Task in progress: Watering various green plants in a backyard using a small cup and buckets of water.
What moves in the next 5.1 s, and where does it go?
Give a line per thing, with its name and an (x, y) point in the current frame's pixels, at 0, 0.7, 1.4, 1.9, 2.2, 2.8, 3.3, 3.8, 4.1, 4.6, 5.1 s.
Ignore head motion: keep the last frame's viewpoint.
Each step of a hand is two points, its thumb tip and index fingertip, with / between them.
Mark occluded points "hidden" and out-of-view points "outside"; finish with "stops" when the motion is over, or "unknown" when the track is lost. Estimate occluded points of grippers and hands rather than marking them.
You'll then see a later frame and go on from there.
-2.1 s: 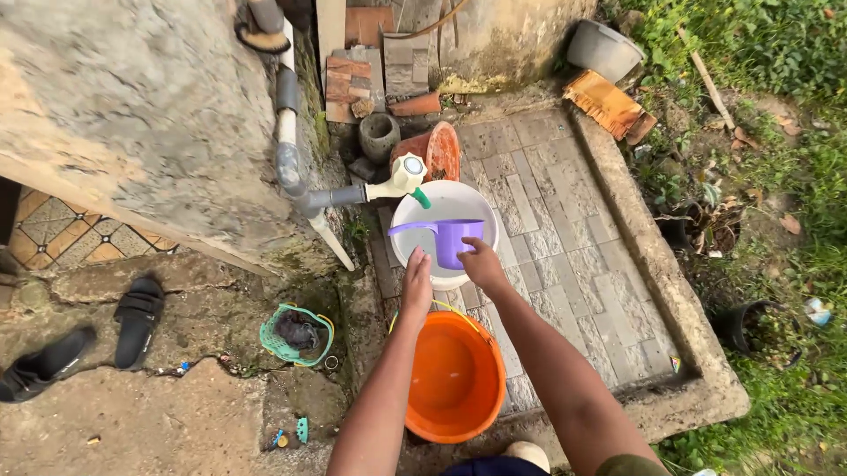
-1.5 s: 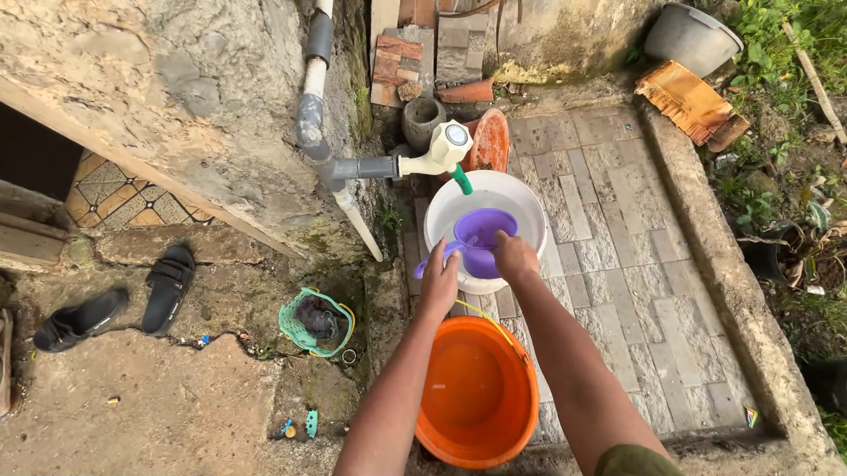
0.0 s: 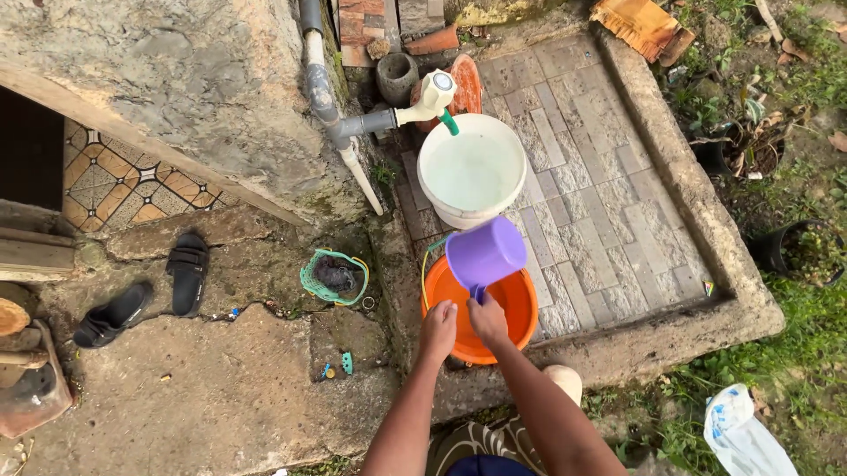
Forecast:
purple plastic dipper cup: (486, 253) (483, 290) (479, 300) (477, 295) (487, 318) outside outside outside outside outside outside
orange bucket with yellow handle: (482, 307) (482, 307) (481, 312) (479, 306) (483, 326) (565, 473) outside outside outside outside outside
left hand: (454, 305)/(450, 301) (443, 303)/(423, 293) (463, 278)/(459, 286) (463, 304)/(463, 306) (456, 316)/(459, 317) (581, 424)/(591, 417) outside outside outside outside outside
right hand: (471, 296)/(479, 297) (478, 328)/(489, 327) (477, 339)/(485, 325) (503, 283)/(486, 289) (491, 307)/(494, 319) (601, 441)/(599, 463) outside outside outside unknown

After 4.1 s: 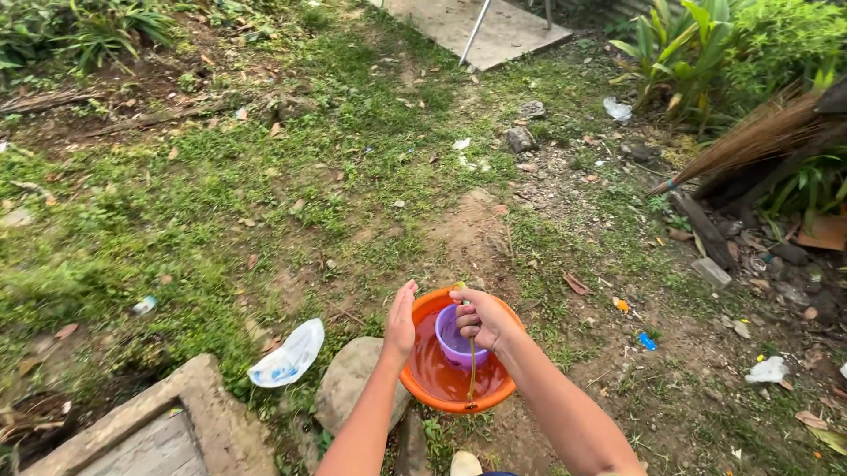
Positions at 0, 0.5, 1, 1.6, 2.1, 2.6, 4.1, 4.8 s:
purple plastic dipper cup: (459, 336) (527, 282) (550, 225) (559, 131) (553, 94) (548, 45) outside (544, 27)
orange bucket with yellow handle: (458, 350) (521, 295) (544, 236) (554, 140) (547, 100) (543, 50) outside (541, 27)
left hand: (405, 293)/(412, 281) (485, 238)/(492, 233) (518, 174)/(525, 176) (534, 98)/(540, 103) (534, 56)/(539, 60) (532, 17)/(536, 24) outside outside
right hand: (456, 292)/(463, 298) (539, 236)/(541, 246) (566, 192)/(567, 201) (578, 103)/(578, 111) (564, 76)/(564, 83) (562, 32)/(562, 38) outside (550, 23)/(547, 26)

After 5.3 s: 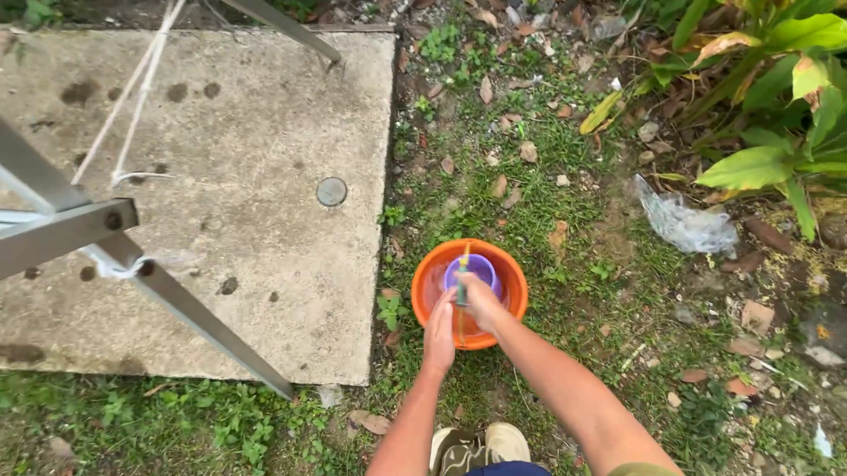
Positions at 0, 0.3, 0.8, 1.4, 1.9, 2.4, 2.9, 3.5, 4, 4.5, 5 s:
purple plastic dipper cup: (471, 278) (478, 280) (482, 287) (626, 269) outside outside outside outside outside outside outside
left hand: (445, 304)/(454, 290) (448, 305)/(452, 293) (444, 311)/(449, 299) (558, 271)/(548, 238) outside outside outside outside outside outside outside
right hand: (460, 275)/(457, 278) (489, 312)/(498, 293) (485, 313)/(491, 312) (657, 353)/(662, 367) outside outside outside outside outside outside outside

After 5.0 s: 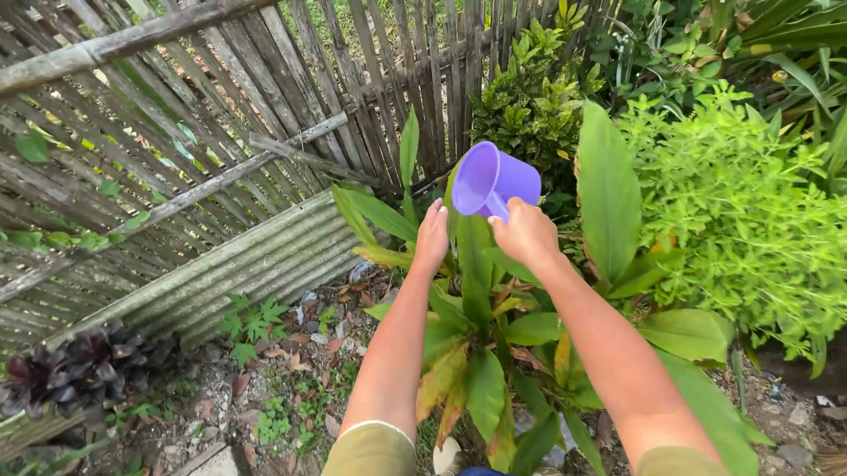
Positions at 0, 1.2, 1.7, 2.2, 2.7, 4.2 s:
purple plastic dipper cup: (494, 180) (426, 147) (485, 160) (521, 210) (533, 264) (728, 398)
left hand: (442, 209)/(440, 198) (382, 182)/(383, 176) (426, 191)/(426, 184) (464, 238)/(460, 227) (480, 285)/(473, 269) (618, 396)/(606, 366)
right hand: (492, 220)/(511, 217) (424, 176)/(441, 175) (481, 191)/(498, 190) (521, 246)/(538, 240) (541, 300)/(556, 290) (722, 444)/(741, 429)

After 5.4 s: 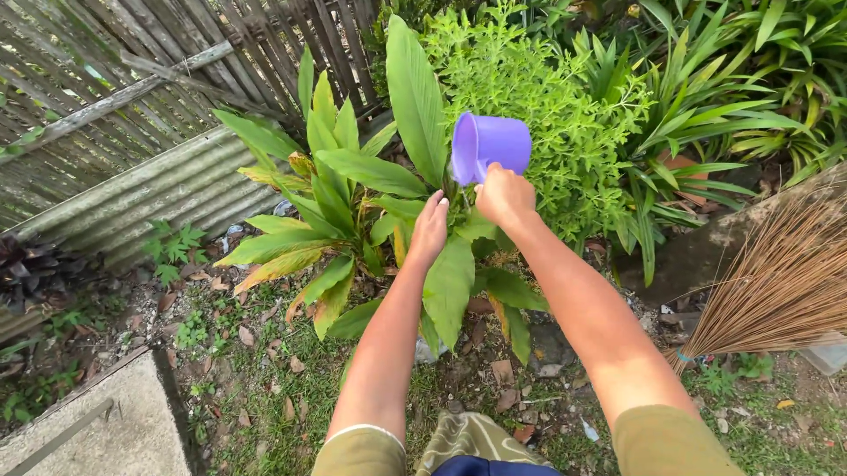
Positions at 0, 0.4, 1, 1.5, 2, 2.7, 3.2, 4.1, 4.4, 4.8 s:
purple plastic dipper cup: (490, 147) (514, 155) (503, 151) (537, 88) outside (597, 58) (622, 32) (311, 218) (199, 368) outside
left hand: (443, 200)/(440, 190) (462, 201)/(458, 192) (463, 197)/(458, 188) (486, 148)/(483, 139) (501, 60)/(497, 53) (548, 88)/(544, 84) (553, 108)/(548, 102) (320, 275)/(312, 264) (211, 427)/(207, 411) outside
right hand: (479, 189)/(494, 182) (501, 192)/(516, 186) (499, 188)/(517, 183) (524, 137)/(541, 130) (536, 48)/(554, 44) (586, 95)/(605, 89) (608, 106)/(615, 99) (346, 251)/(358, 250) (244, 388)/(259, 378) outside

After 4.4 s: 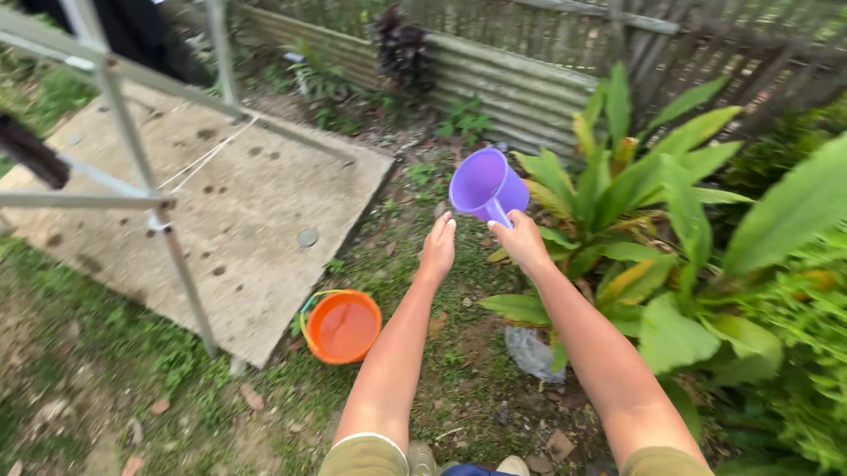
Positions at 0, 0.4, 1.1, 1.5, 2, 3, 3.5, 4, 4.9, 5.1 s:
purple plastic dipper cup: (487, 185) (375, 240) (345, 313) (347, 315) (348, 283) (635, 165) (756, 135) (790, 88) (792, 40) (801, 45)
left hand: (452, 220)/(451, 211) (344, 253)/(346, 245) (311, 330)/(310, 326) (328, 333)/(327, 329) (328, 303)/(326, 297) (572, 160)/(571, 154) (670, 138)/(665, 135) (710, 96)/(706, 97) (719, 61)/(715, 65) (730, 63)/(726, 66)
right hand: (491, 223)/(500, 229) (382, 265)/(393, 265) (350, 329)/(355, 323) (361, 336)/(362, 333) (378, 296)/(372, 296) (657, 199)/(651, 200) (760, 160)/(765, 165) (793, 111)/(797, 120) (789, 56)/(796, 68) (806, 62)/(811, 73)

